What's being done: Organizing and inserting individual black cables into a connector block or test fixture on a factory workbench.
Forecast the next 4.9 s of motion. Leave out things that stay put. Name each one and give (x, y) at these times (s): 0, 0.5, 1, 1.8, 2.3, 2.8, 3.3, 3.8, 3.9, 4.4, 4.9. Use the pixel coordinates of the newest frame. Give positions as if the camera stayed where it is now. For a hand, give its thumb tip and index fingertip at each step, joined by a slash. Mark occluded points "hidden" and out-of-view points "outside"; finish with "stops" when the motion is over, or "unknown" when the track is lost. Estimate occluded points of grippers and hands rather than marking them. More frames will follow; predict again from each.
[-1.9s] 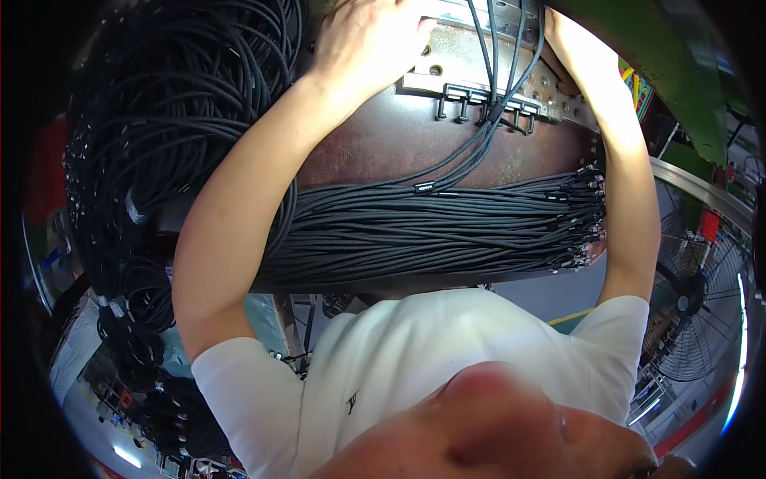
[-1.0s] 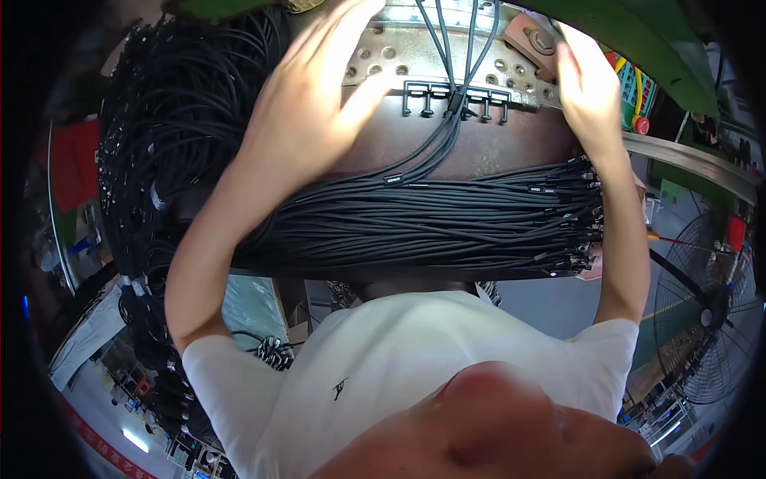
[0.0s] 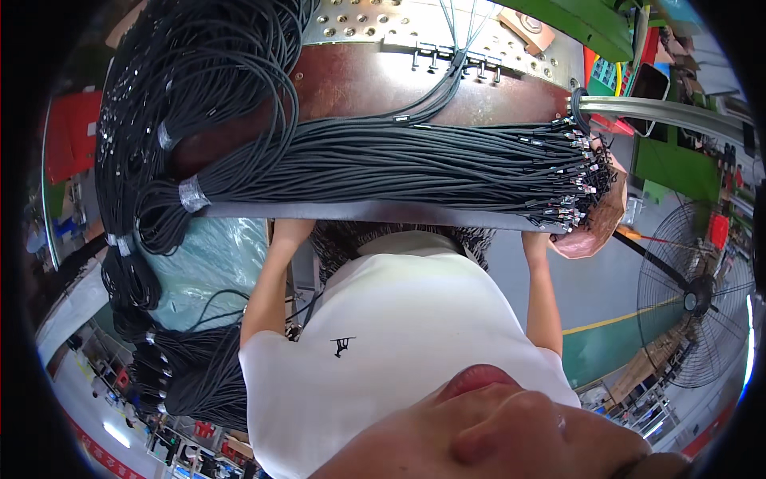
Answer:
slotted metal fixture bar: (455, 51) (455, 51) (455, 51) (497, 66) (475, 122) (479, 122) (486, 124) (487, 123) (486, 122) (492, 123) (484, 121)
black comb-shaped plastic runner: (458, 60) (458, 60) (496, 58) hidden hidden hidden hidden hidden hidden hidden hidden
small bunch of black cables: hidden hidden hidden (537, 170) (453, 175) (448, 188) (455, 187) (466, 174) (467, 171) (476, 174) (484, 180)
left hand: (313, 205)/(313, 188) (461, 265)/(480, 218) (349, 130)/(354, 98) (568, 178)/(553, 195) (459, 175)/(474, 185) (455, 184)/(473, 196) (460, 180)/(477, 192) (466, 164)/(488, 158) (464, 159)/(490, 163) (475, 169)/(492, 189) (491, 169)/(500, 197)
right hand: (525, 217)/(526, 202) (525, 152)/(529, 131) (502, 63)/(510, 45) (510, 88)/(512, 68) (509, 127)/(512, 115) (473, 121)/(477, 110) (499, 128)/(492, 113) (497, 125)/(504, 121) (495, 123)/(501, 117) (518, 118)/(517, 107) (519, 123)/(521, 118)

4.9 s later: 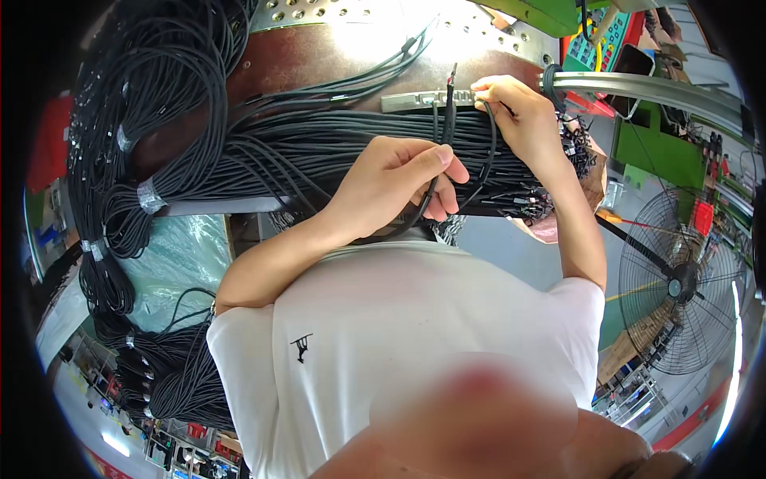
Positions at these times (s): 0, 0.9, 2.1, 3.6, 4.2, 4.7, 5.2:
slotted metal fixture bar: (448, 99) (457, 101) (468, 100) (449, 103) stops
small bunch of black cables: (389, 69) (389, 69) (389, 69) (402, 67) (424, 61) stops
small bunch of black cables: (445, 162) (442, 173) (415, 169) (448, 172) (454, 171) stops
left hand: (449, 149)/(462, 180) (387, 160)/(376, 177) (294, 158)/(287, 185) outside outside outside outside
right hand: (486, 101)/(488, 95) (523, 105)/(526, 89) (540, 111)/(546, 92) (511, 104)/(501, 95) (515, 102)/(509, 98) (514, 106)/(506, 98) (511, 105)/(505, 93)

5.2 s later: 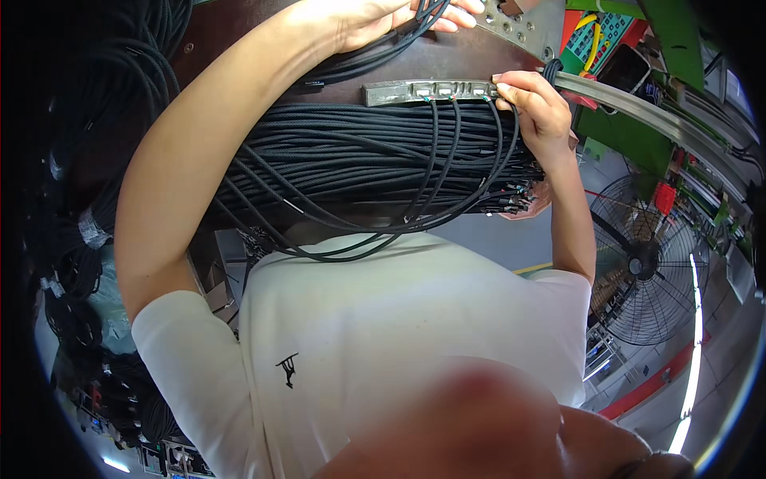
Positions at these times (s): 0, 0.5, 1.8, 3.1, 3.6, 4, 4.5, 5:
slotted metal fixture bar: (438, 90) (437, 91) (477, 91) hidden hidden hidden hidden hidden
black comb-shaped plastic runner: hidden hidden outside (416, 8) stops
small bunch of black cables: (407, 36) (406, 36) (427, 56) hidden hidden hidden hidden hidden
small bunch of black cables: (448, 174) (447, 174) (444, 179) (395, 32) (400, 37) stops
left hand: outside outside (461, 18)/(476, 33) outside outside outside outside outside
right hand: (503, 96)/(500, 85) (503, 96)/(500, 87) outside outside outside outside outside outside

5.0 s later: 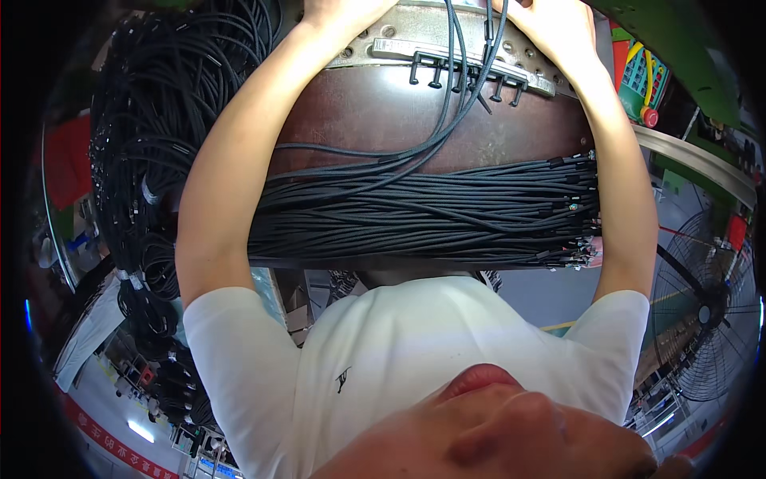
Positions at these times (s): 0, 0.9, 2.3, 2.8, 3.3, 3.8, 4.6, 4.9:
slotted metal fixture bar: hidden hidden hidden hidden hidden (352, 83) outside outside
small bunch of black cables: (455, 113) (455, 113) (455, 113) (455, 113) (455, 113) (497, 147) (494, 93) (495, 91)
yellow-handled cutting pliers: hidden hidden hidden hidden hidden hidden (542, 344) (601, 174)
left hand: outside outside outside outside outside (217, 63)/(223, 90) outside outside
right hand: outside/(510, 0) outside outside outside outside (684, 127)/(682, 111) (588, 355)/(547, 303) (561, 196)/(576, 129)

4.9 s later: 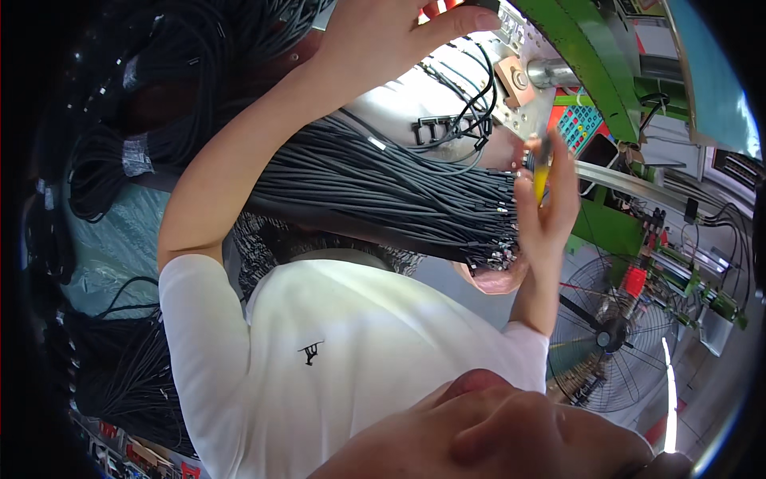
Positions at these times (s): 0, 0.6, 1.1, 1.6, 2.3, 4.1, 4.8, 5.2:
slotted metal fixture bar: (509, 20) (491, 44) (485, 42) (494, 42) (341, 43) (480, 50) hidden hidden
small bunch of black cables: (481, 102) (477, 104) (474, 103) (480, 105) (468, 127) (450, 112) (444, 113) (444, 113)
yellow-handled cutting pliers: (542, 165) (530, 96) (524, 93) (524, 94) (589, 150) hidden hidden hidden
left hand: (486, 24)/outside (513, 19)/(483, 7) (509, 11)/(489, 5) (502, 13)/(480, 5) (280, 26)/(306, 17) (460, 42)/(467, 43) (432, 22)/(438, 12) (433, 20)/(439, 10)
right hand: (509, 181)/(533, 133) (525, 110)/(532, 69) (519, 108)/(525, 67) (510, 102)/(525, 73) (583, 140)/(589, 139) (503, 45)/(502, 37) (499, 51)/(501, 55) (505, 45)/(511, 44)

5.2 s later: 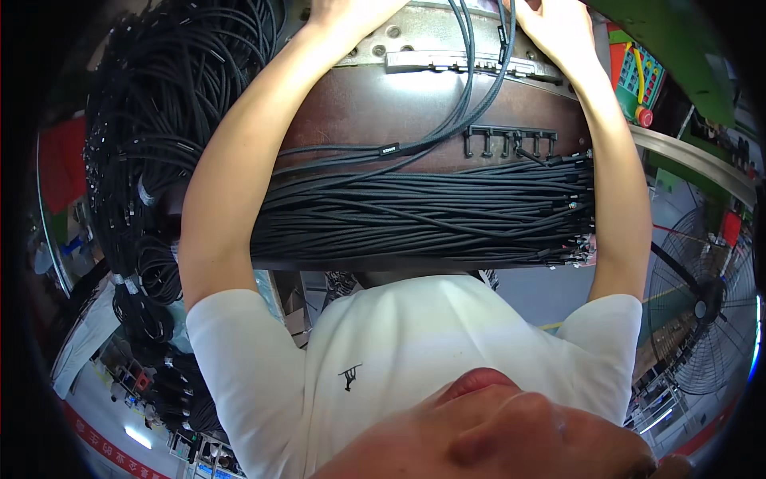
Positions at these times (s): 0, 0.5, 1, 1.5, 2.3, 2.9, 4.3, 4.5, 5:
slotted metal fixture bar: (463, 62) (463, 62) (463, 62) (463, 62) (463, 62) (463, 62) (475, 143) (463, 169) (463, 169)
black comb-shaped plastic runner: (511, 139) (511, 139) (511, 139) (511, 139) (511, 139) (533, 127) hidden hidden hidden
small bunch of black cables: hidden hidden hidden hidden hidden hidden (500, 244) (466, 230) (452, 219)
left hand: outside outside outside (318, 255)/(315, 240) (320, 234)/(318, 216) (398, 204)/(387, 153) (512, 260)/(518, 270) (485, 238)/(495, 239) (459, 222)/(475, 235)
right hand: outside outside outside (547, 245)/(557, 231) (536, 228)/(540, 215) (563, 132)/(564, 115) (513, 139)/(504, 118) (530, 180)/(493, 163) (501, 181)/(502, 171)

